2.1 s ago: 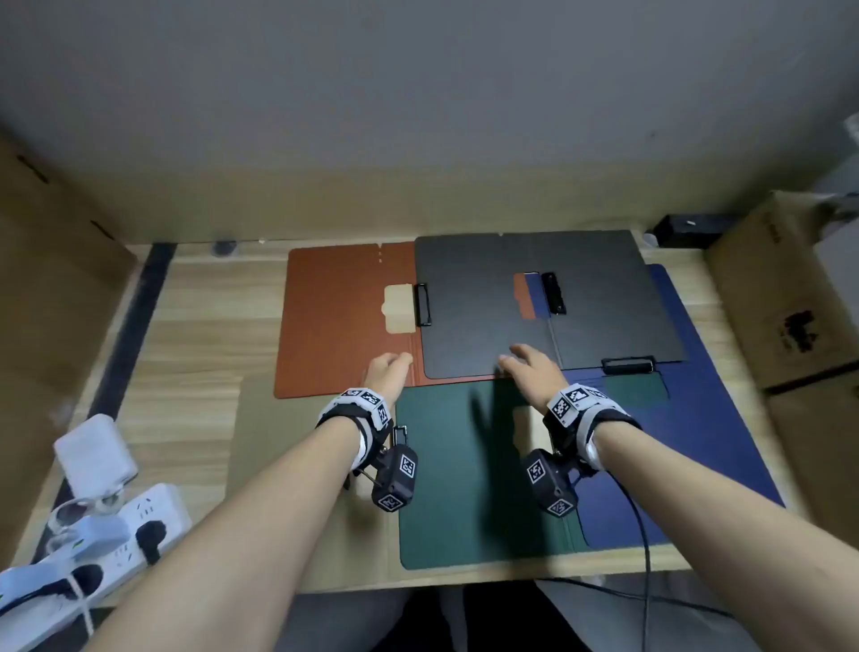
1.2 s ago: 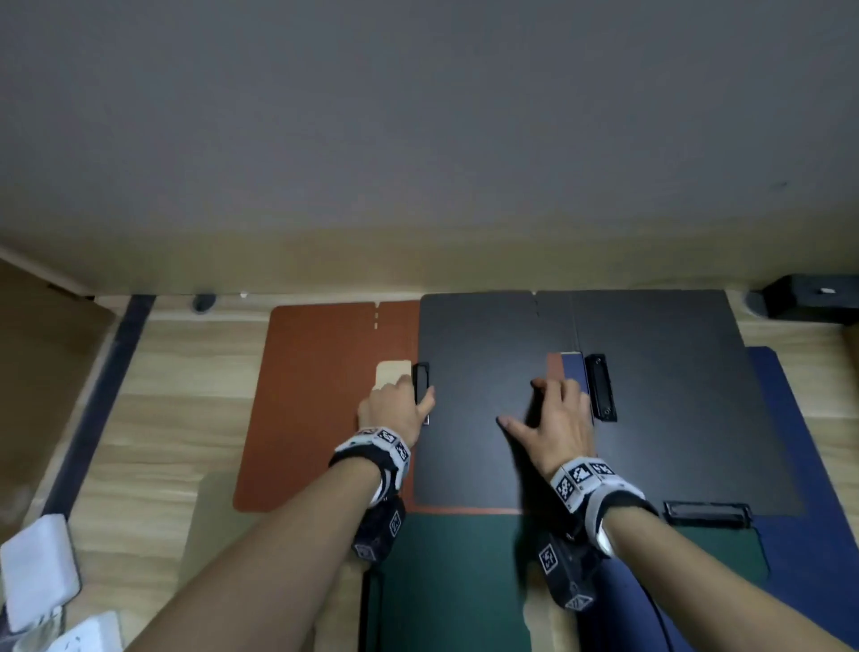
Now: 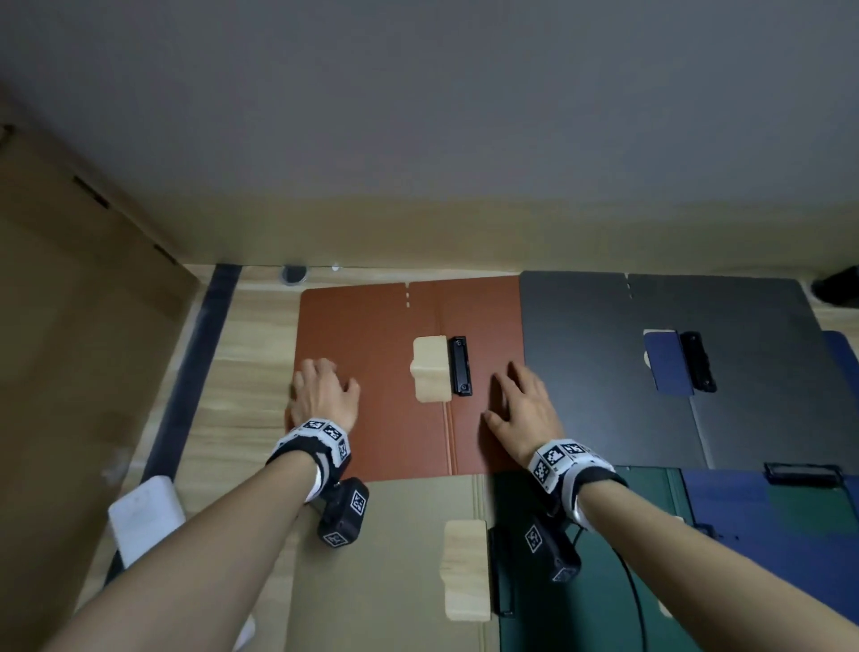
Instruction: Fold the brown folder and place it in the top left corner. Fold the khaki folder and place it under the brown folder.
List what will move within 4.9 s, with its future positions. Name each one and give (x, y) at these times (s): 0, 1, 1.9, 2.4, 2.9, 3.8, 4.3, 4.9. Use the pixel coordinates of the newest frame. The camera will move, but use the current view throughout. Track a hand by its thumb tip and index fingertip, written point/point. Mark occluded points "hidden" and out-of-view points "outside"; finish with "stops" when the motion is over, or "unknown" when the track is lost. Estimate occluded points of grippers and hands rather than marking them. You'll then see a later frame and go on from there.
brown folder: (416, 379) (377, 373) (461, 394) (442, 377) (406, 362) (412, 342) (407, 326) (432, 357)
left hand: (354, 379)/(332, 371) (236, 371)/(203, 344) (437, 397)/(418, 390) (397, 404)/(366, 401) (359, 396)/(330, 392) (328, 334)/(322, 347) (343, 350)/(319, 342) (456, 440)/(459, 446)
right hand: (487, 409)/(502, 365) (449, 430)/(464, 380) (544, 375)/(530, 393) (510, 400)/(513, 391) (473, 391)/(482, 375) (480, 296)/(469, 281) (461, 363)/(464, 317) (572, 434)/(574, 395)

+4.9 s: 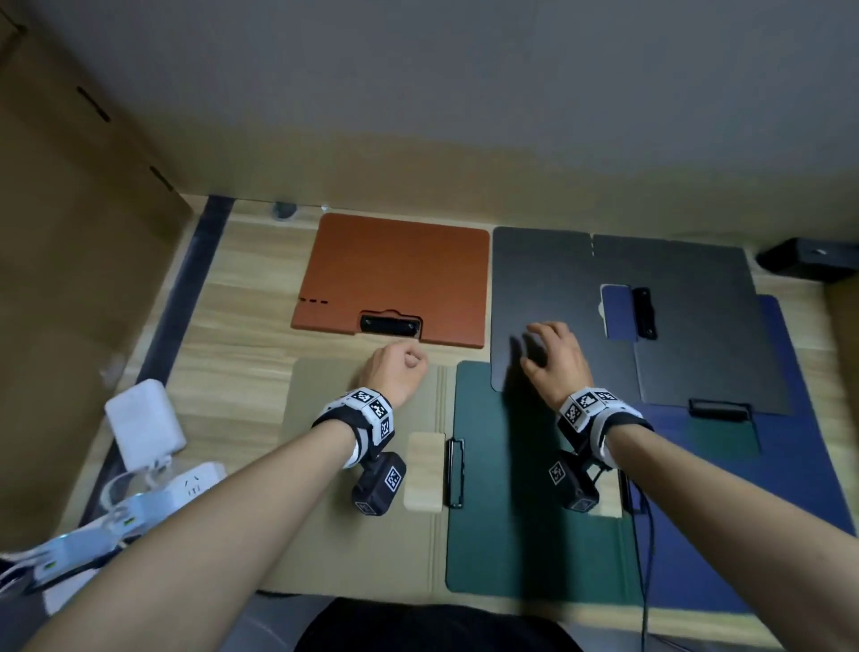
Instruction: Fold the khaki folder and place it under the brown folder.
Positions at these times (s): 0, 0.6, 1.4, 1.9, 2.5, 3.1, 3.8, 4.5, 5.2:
khaki folder: (383, 484) (372, 440) (362, 436) (372, 440) (385, 406) (360, 380) (415, 401) (396, 406) (410, 298)
left hand: (422, 360)/(425, 366) (469, 470)/(436, 476) (440, 459)/(414, 470) (316, 448)/(257, 430) (301, 370)/(264, 365) (233, 337)/(223, 299) (409, 361)/(391, 356) (353, 328)/(333, 333) (329, 279)/(319, 285)
right hand: (525, 362)/(531, 330) (529, 453)/(532, 410) (511, 487)/(512, 418) (453, 486)/(444, 412) (462, 461)/(463, 384) (415, 433)/(415, 377) (476, 347)/(482, 354) (467, 369)/(473, 379) (491, 329)/(499, 327)

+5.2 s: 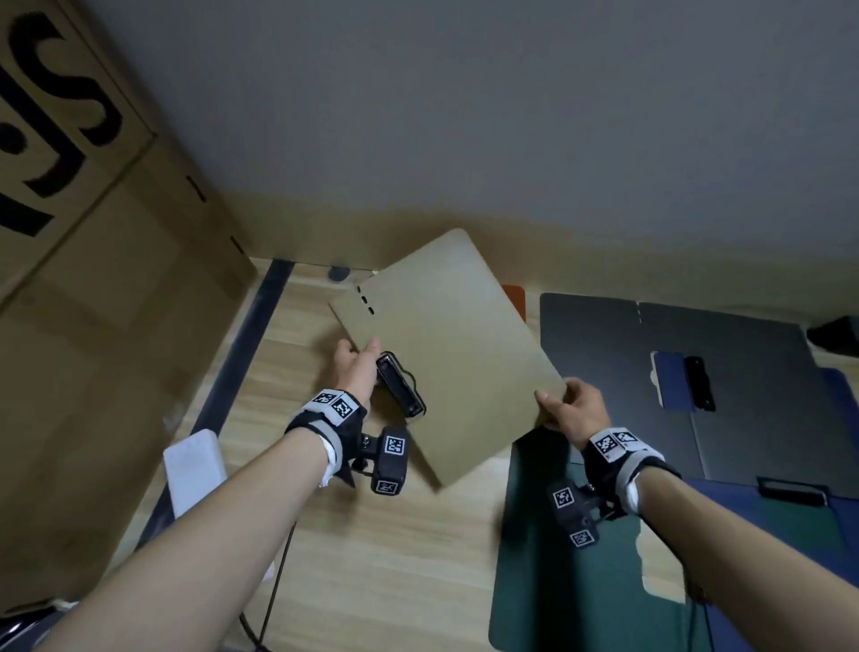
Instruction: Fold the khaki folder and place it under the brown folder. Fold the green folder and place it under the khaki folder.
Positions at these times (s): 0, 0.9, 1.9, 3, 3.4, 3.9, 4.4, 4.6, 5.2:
khaki folder: (452, 354) (444, 337) stops
green folder: (597, 571) (597, 571) (597, 571) (622, 552) (624, 549) (619, 560) (617, 579) (606, 577) (519, 578)
blue folder: (792, 531) (792, 531) (792, 531) outside (850, 573) (844, 555) (842, 562) (829, 558) (829, 558)
left hand: (378, 337)/(366, 341) (379, 354)/(344, 330) (376, 361)/(352, 327) (709, 536)/(680, 539) (725, 544)/(685, 542) (688, 547)/(661, 548) (650, 532)/(618, 534) (562, 549)/(548, 488) (442, 558)/(444, 493)
right hand: (537, 390)/(545, 388) (512, 345)/(543, 307) (507, 383)/(532, 350) (790, 550)/(788, 530) (755, 549)/(772, 522) (745, 558)/(778, 506) (734, 557)/(747, 502) (667, 556)/(661, 505) (573, 564)/(588, 512)

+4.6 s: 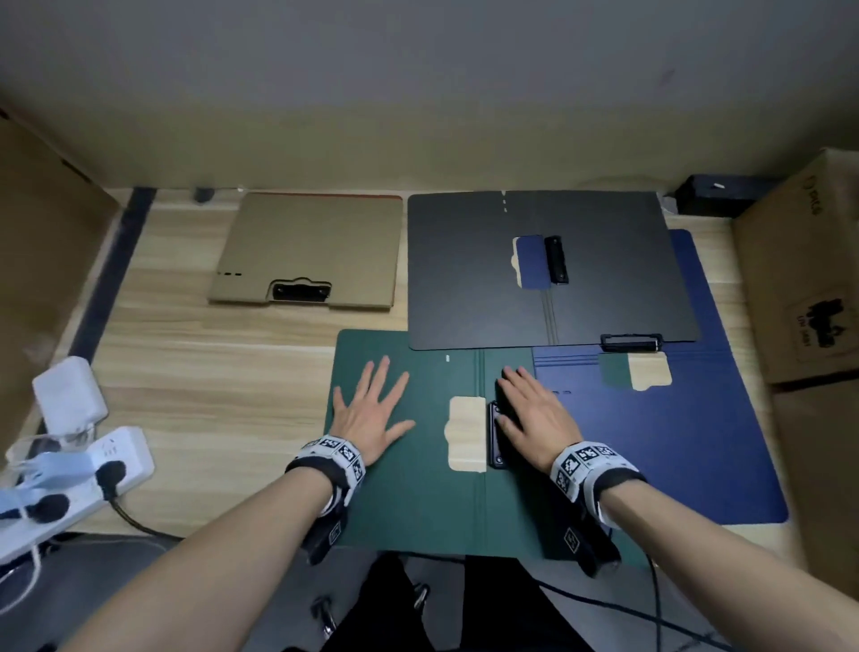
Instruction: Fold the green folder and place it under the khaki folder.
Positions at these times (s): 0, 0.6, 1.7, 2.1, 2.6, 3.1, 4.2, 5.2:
green folder: (463, 444) (373, 456) (357, 450) (357, 458) (337, 479) (384, 511) (425, 456) (301, 247)
left hand: (411, 419)/(402, 372) (306, 440)/(308, 387) (236, 435)/(232, 414) (231, 440)/(224, 439) (215, 421)/(209, 428) (387, 381)/(378, 421) (368, 372)/(356, 400) (248, 284)/(227, 283)
right hand: (500, 413)/(501, 374) (420, 430)/(437, 386) (391, 451)/(419, 388) (398, 454)/(421, 391) (399, 445)/(423, 401) (474, 432)/(468, 451) (475, 451)/(497, 421) (403, 232)/(419, 209)

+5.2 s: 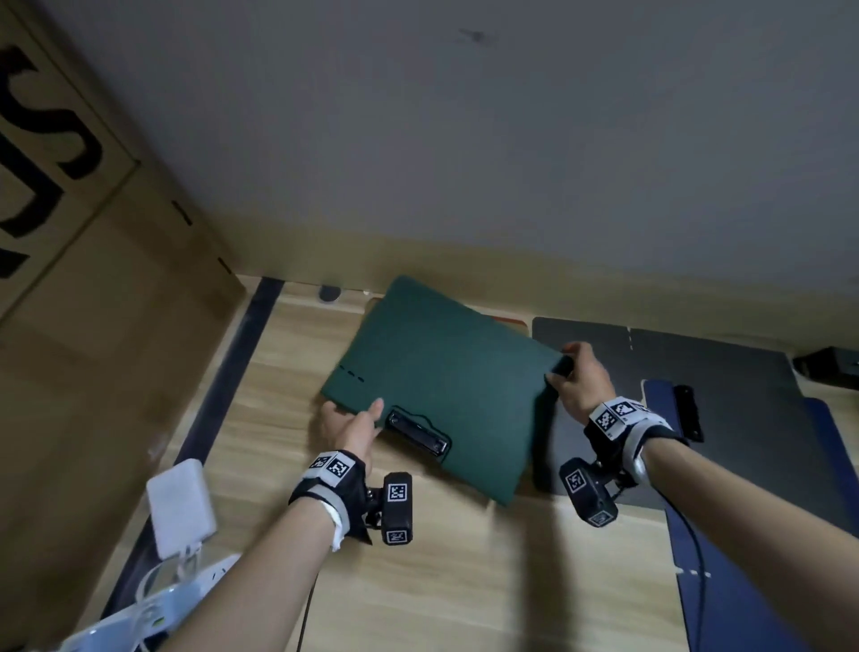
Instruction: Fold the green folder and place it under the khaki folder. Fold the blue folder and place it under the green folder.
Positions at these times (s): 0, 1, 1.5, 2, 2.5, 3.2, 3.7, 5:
green folder: (450, 383) (434, 377) (423, 401) (417, 416) (437, 419) (429, 419) (422, 394) (423, 394)
blue folder: (765, 578) (765, 578) (765, 578) (765, 578) (765, 578) (765, 578) (765, 578) (791, 607)
left hand: (383, 408)/(355, 399) (367, 404)/(340, 381) (331, 416)/(299, 394) (386, 448)/(354, 444) (404, 384)/(380, 365) (385, 391)/(371, 365) (374, 382)/(371, 368) (629, 537)/(639, 491)
right hand: (550, 379)/(565, 355) (507, 396)/(523, 360) (501, 387)/(518, 365) (480, 418)/(506, 385) (459, 475)/(490, 468) (474, 464)/(485, 473) (475, 421)/(473, 430) (796, 558)/(780, 521)

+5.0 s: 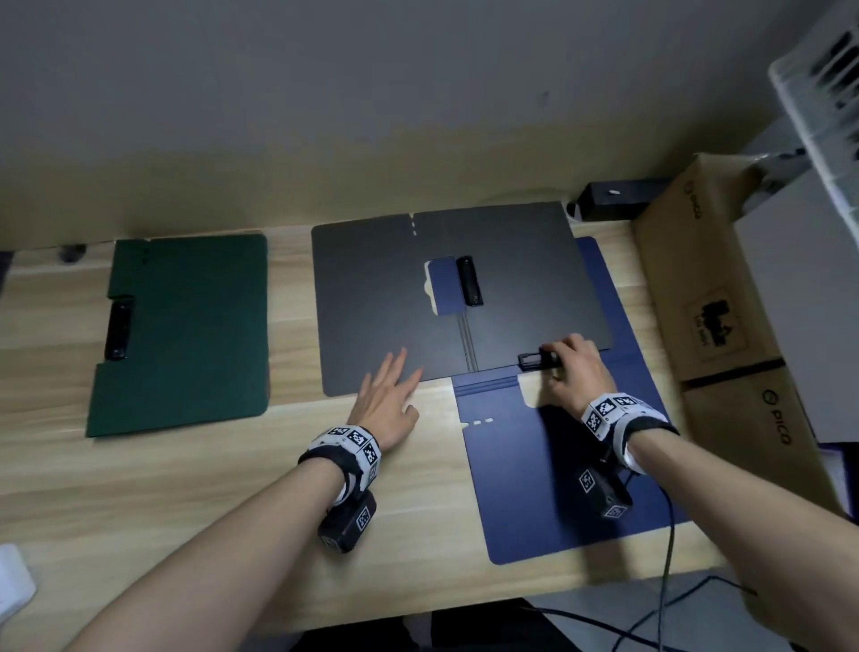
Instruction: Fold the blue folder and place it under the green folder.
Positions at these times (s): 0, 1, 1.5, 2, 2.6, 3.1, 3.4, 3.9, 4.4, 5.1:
blue folder: (561, 423) (516, 460) (510, 476) (453, 544) (348, 576) outside outside outside outside outside
left hand: (408, 408)/(420, 365) (395, 403)/(398, 363) (391, 409)/(397, 367) (385, 411)/(393, 374) (385, 414)/(392, 376) (289, 478)/(288, 442) (270, 517)/(236, 494) (256, 537)/(252, 533) (236, 568)/(245, 541) (431, 514)/(433, 487)
right hand: (555, 381)/(545, 354) (515, 422)/(518, 405) (502, 435)/(516, 414) (495, 464)/(517, 449) (423, 491)/(457, 495) (434, 489)/(453, 490) (452, 522)/(455, 438) (446, 534)/(450, 454) (441, 488)/(456, 436) (576, 488)/(567, 488)

